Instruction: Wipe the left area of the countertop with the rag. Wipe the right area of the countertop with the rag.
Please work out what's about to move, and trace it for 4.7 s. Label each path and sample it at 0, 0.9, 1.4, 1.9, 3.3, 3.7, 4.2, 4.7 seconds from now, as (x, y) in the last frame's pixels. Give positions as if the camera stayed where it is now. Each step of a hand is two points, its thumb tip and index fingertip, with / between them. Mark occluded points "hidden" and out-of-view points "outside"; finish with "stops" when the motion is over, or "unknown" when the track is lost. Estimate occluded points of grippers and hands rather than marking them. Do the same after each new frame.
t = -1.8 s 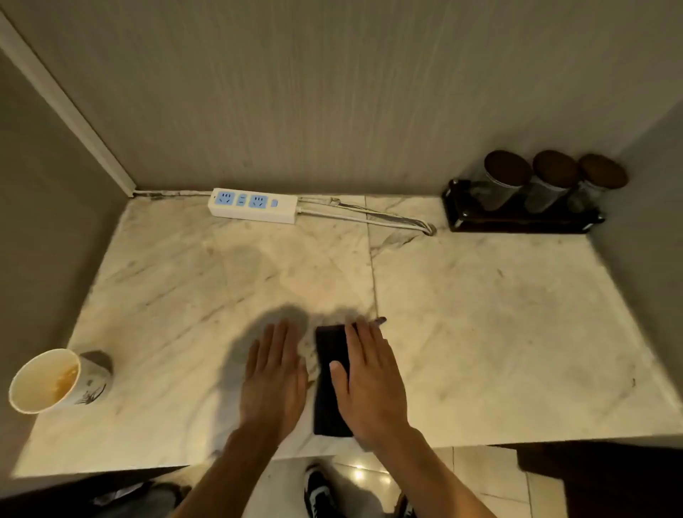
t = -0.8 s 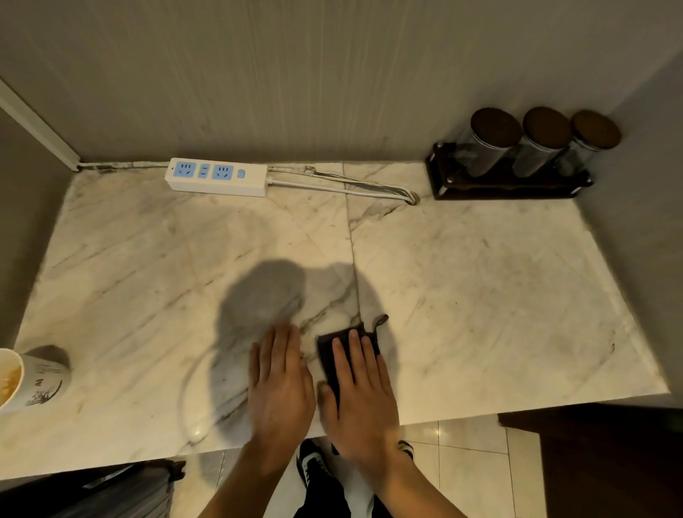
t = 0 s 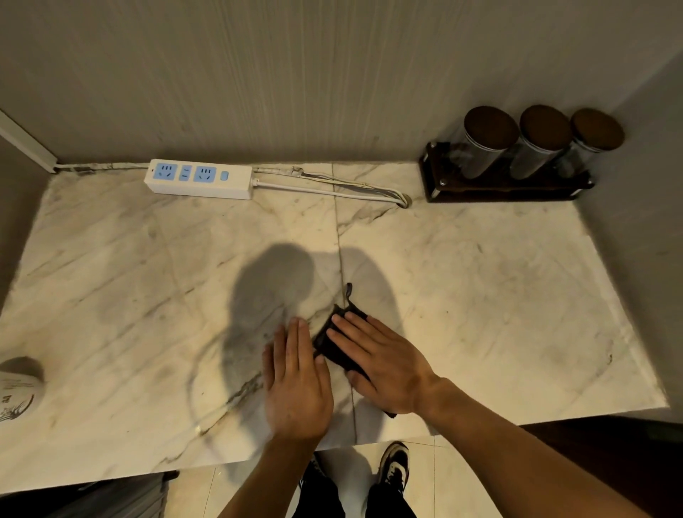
black rag: (360, 356) (360, 279) (365, 247) (386, 247) (418, 376) (440, 380) (441, 328) (436, 274)
left hand: (316, 354)/(299, 325) (321, 353)/(302, 324) (320, 355)/(302, 323) (320, 357)/(302, 327) (377, 332)/(361, 307) stops
right hand: (348, 368)/(333, 327) (346, 286)/(333, 249) (347, 247)/(348, 214) (371, 238)/(394, 214) (398, 373)/(414, 339) (425, 393)/(411, 345) (429, 340)/(410, 302) (421, 280)/(411, 242)

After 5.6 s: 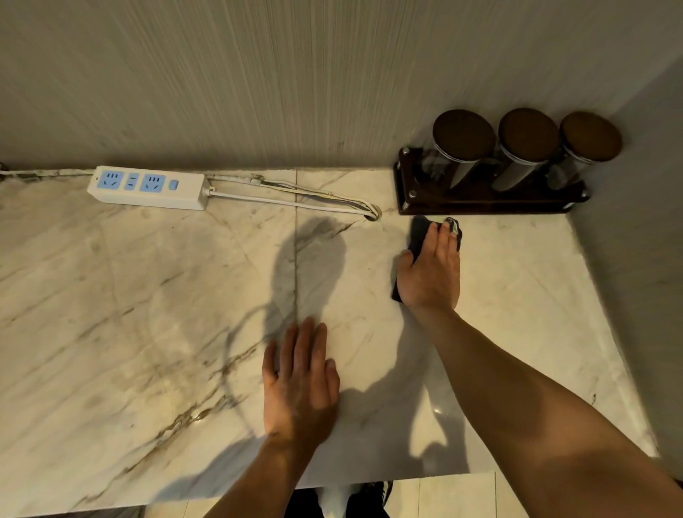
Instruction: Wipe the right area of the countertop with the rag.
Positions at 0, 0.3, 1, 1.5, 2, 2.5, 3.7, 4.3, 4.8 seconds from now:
black rag: (425, 260) (431, 273) (449, 362) (462, 414) (492, 419) (494, 359) (498, 257) (511, 297) (527, 377)
left hand: (327, 363)/(317, 329) (327, 363)/(317, 330) (326, 362)/(316, 330) (327, 364)/(316, 331) (413, 363)/(396, 333) stops
right hand: (410, 249)/(437, 224) (421, 266)/(455, 244) (429, 350)/(476, 331) (441, 402)/(476, 369) (473, 428)/(467, 377) (481, 371)/(464, 324) (483, 248)/(511, 222) (498, 290)/(534, 268) (506, 365)/(549, 340)

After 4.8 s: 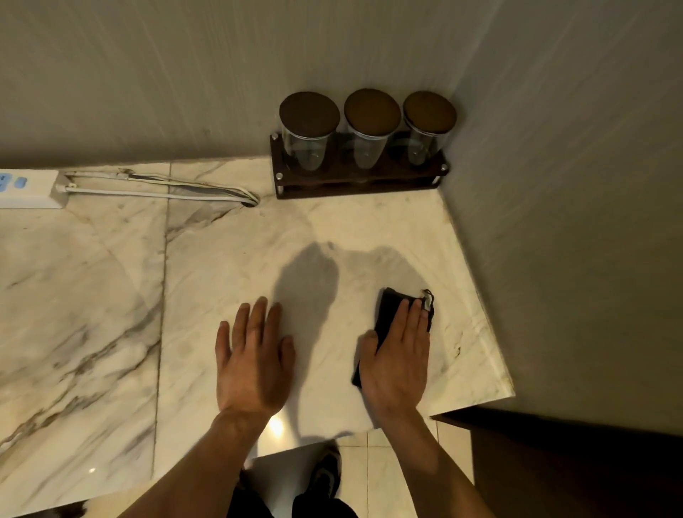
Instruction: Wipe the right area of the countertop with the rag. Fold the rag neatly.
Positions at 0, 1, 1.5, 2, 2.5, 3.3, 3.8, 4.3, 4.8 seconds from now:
black rag: (394, 339) (420, 332) (412, 257) (419, 226) (432, 254) (462, 360) (479, 428) (421, 502) (179, 470)
left hand: (287, 338)/(273, 309) (330, 332)/(315, 304) (332, 333)/(317, 304) (330, 332)/(316, 303) (332, 332)/(317, 304) (333, 330)/(319, 299) (312, 340)/(302, 301) (387, 405)/(380, 416) (129, 433)/(139, 432)
right hand: (376, 330)/(412, 302) (409, 341)/(398, 297) (398, 259)/(398, 220) (406, 220)/(423, 189) (414, 247)/(444, 221) (457, 354)/(484, 326) (487, 419)/(513, 394) (436, 508)/(410, 449) (223, 450)/(198, 451)

